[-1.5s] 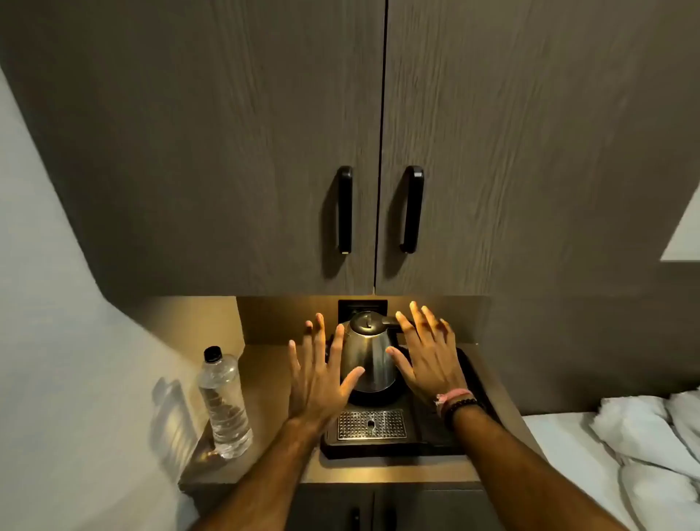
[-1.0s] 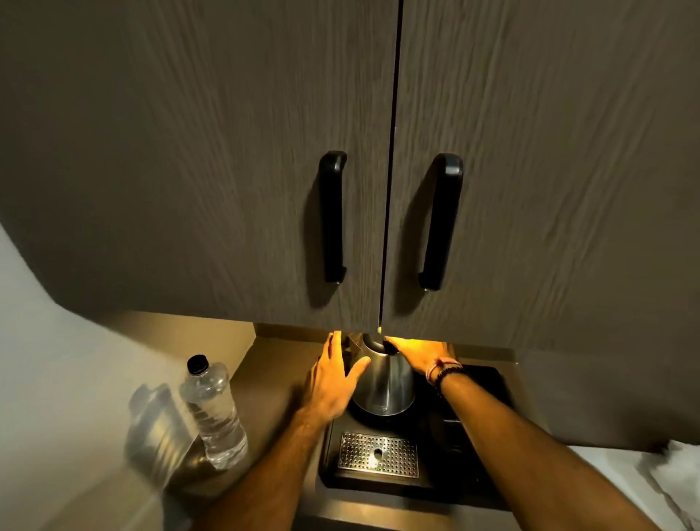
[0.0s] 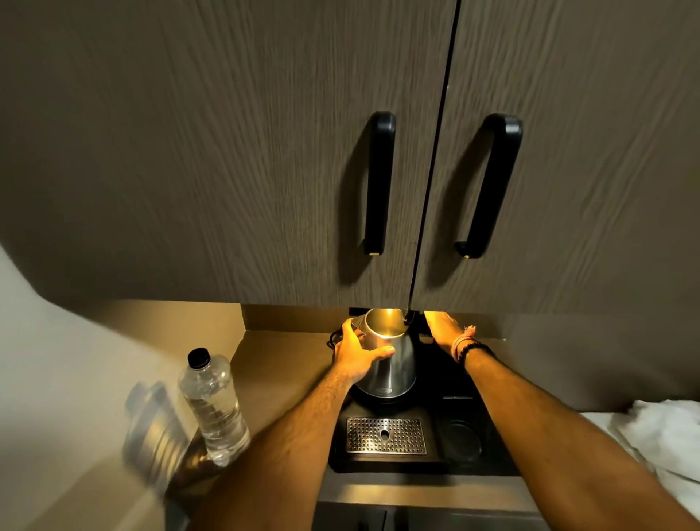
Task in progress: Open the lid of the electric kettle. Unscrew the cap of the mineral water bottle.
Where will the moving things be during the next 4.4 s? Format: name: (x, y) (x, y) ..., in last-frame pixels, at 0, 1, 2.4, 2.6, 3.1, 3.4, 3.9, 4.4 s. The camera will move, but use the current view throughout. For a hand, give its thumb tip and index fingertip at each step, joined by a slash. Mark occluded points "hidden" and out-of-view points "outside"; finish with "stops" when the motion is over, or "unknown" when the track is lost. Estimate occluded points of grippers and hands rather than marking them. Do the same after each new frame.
stainless steel electric kettle: (386, 357) (315, 358) (279, 384) stops
black bottle cap: (199, 357) (199, 357) (197, 354) (198, 352) (198, 352) (200, 352) (210, 354) (287, 453)
left hand: (394, 352)/(355, 321) (317, 362)/(260, 336) (219, 353)/(198, 341) (224, 353)/(199, 341) (233, 350)/(198, 351) (212, 360)/(204, 342) (226, 350)/(208, 343) (288, 455)/(288, 452)
right hand: (427, 311)/(422, 321) (342, 297)/(334, 314) (298, 325)/(291, 347) (296, 325)/(287, 343) (296, 327)/(289, 341) (296, 324)/(288, 339) (295, 327)/(290, 334) (293, 329)/(292, 330)

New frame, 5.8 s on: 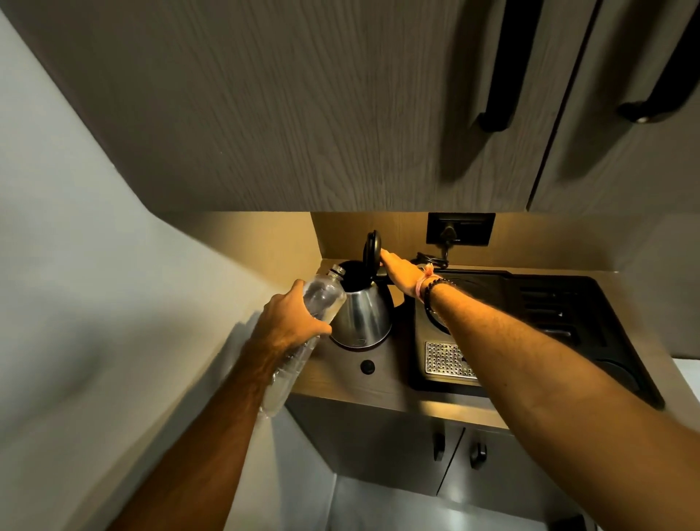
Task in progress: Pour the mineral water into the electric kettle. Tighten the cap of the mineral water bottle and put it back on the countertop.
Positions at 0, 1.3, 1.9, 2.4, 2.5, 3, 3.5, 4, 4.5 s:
clear plastic water bottle: (301, 339) (294, 344) (299, 344) (294, 323) (294, 322) (293, 317) (293, 317) (293, 317) (298, 326)
black bottle cap: (367, 367) (367, 367) (367, 367) (367, 367) (367, 367) (367, 367) (371, 363) (337, 319) (279, 271)
left hand: (331, 330)/(306, 291) (329, 336)/(307, 296) (328, 332)/(300, 297) (320, 307)/(267, 295) (320, 306)/(268, 295) (331, 356)/(300, 354) (371, 360)/(370, 357) (342, 318)/(340, 304) (290, 265)/(279, 259)

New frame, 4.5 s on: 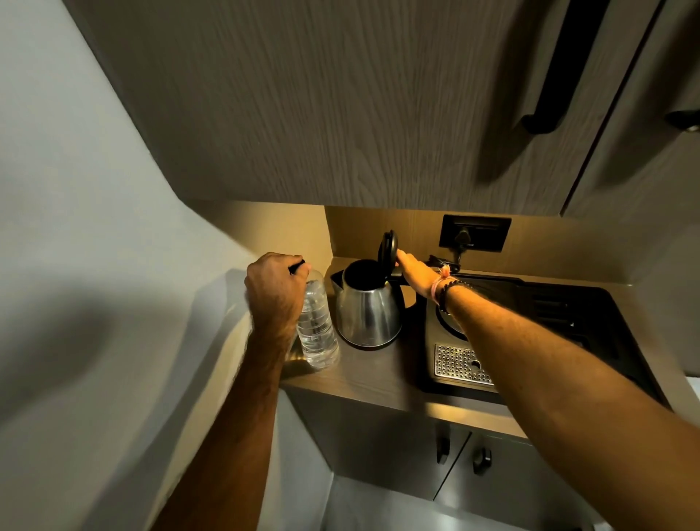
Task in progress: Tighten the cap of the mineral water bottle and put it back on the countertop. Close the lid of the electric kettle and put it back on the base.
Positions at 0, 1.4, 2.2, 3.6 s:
stainless steel electric kettle: (367, 305) (378, 303) (388, 275) (489, 287)
left hand: (308, 260)/(297, 254) (398, 285)/(352, 261) (373, 240)/(344, 250) (479, 263)/(437, 251)
right hand: (393, 255)/(388, 258) (391, 270)/(402, 275) (415, 254)/(420, 245) (537, 281)/(561, 250)

